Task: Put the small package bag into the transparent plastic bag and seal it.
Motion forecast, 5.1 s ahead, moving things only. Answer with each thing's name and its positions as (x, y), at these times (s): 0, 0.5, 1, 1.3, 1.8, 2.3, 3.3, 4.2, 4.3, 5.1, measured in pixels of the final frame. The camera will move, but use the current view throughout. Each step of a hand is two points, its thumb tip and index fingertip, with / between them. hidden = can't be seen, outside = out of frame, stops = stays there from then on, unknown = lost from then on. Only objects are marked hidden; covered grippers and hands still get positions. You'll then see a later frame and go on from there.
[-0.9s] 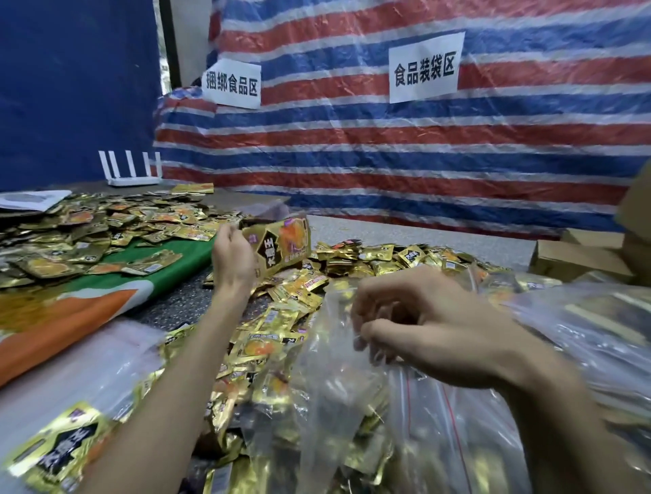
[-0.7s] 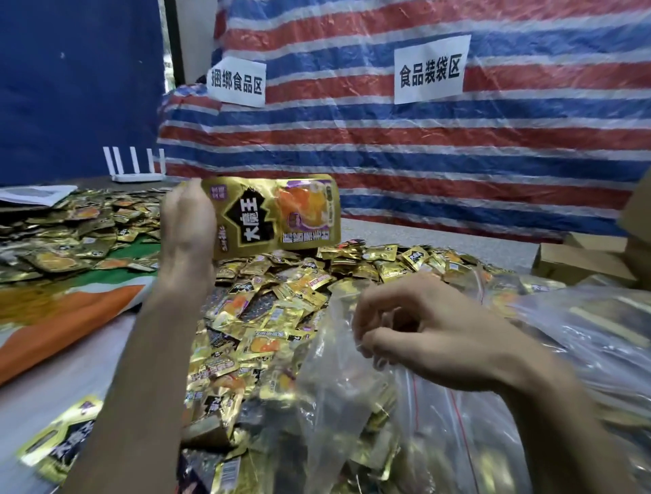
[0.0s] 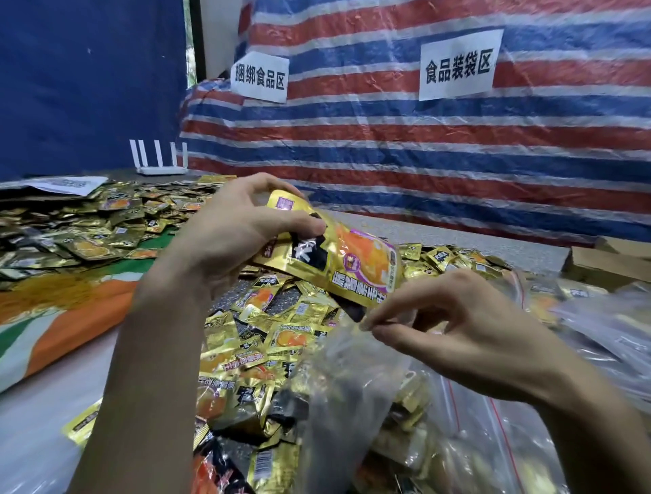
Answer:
transparent zip plastic bag: (348, 407) (344, 408) (316, 376) (322, 333) (378, 363) (371, 353) (359, 381) (351, 387) (345, 393) (306, 368)
bundle of gold snack packets: (328, 253) (325, 262) (346, 293) (309, 364) (374, 408) (361, 391) (356, 417) (349, 423) (337, 428) (279, 398)
bundle of gold snack packets: hidden hidden hidden hidden hidden hidden (268, 249) (312, 233) (322, 252) (346, 350)
left hand: (323, 237)/(309, 200) (333, 255)/(319, 201) (375, 259)/(362, 216) (302, 149)/(322, 170) (252, 197)/(257, 202) (259, 267)/(247, 264) (263, 270)/(263, 253) (288, 200)/(292, 174) (303, 213)/(311, 196) (362, 292)/(334, 298)
right hand: (373, 327)/(360, 335) (368, 325)/(363, 336) (357, 306)/(346, 304) (391, 282)/(384, 276) (455, 303)/(430, 306) (418, 297)/(400, 305) (390, 312)/(383, 318) (374, 308)/(367, 319) (374, 304)/(363, 315) (350, 284)/(348, 295)

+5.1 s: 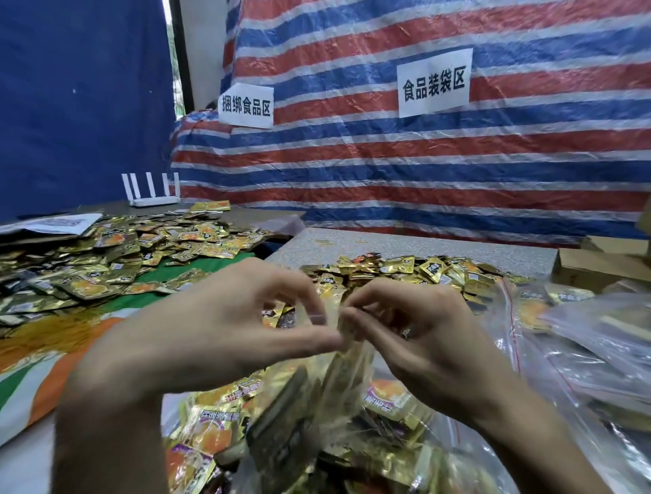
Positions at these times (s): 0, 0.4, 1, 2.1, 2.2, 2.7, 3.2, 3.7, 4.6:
transparent zip plastic bag: (305, 397) (276, 403) (293, 379) (279, 489) (277, 493) outside outside outside outside
bundle of gold snack packets: (282, 430) (233, 450) (263, 427) outside outside outside outside outside outside
bundle of gold snack packets: (343, 377) (333, 391) (342, 390) hidden hidden hidden hidden hidden hidden
left hand: (352, 321)/(328, 325) (282, 313)/(284, 311) (240, 313)/(250, 282) (196, 373)/(184, 381) (197, 368)/(184, 375) (199, 398)/(183, 413) (186, 436)/(170, 454) (174, 481)/outside (172, 436)/(162, 459)
right hand: (342, 312)/(341, 321) (370, 352)/(368, 354) (366, 350)/(362, 343) (368, 372)/(354, 352) (373, 375)/(372, 351) (317, 458)/(325, 348) (189, 434)/(199, 435) (169, 463)/(170, 456) (374, 449)/(381, 447)

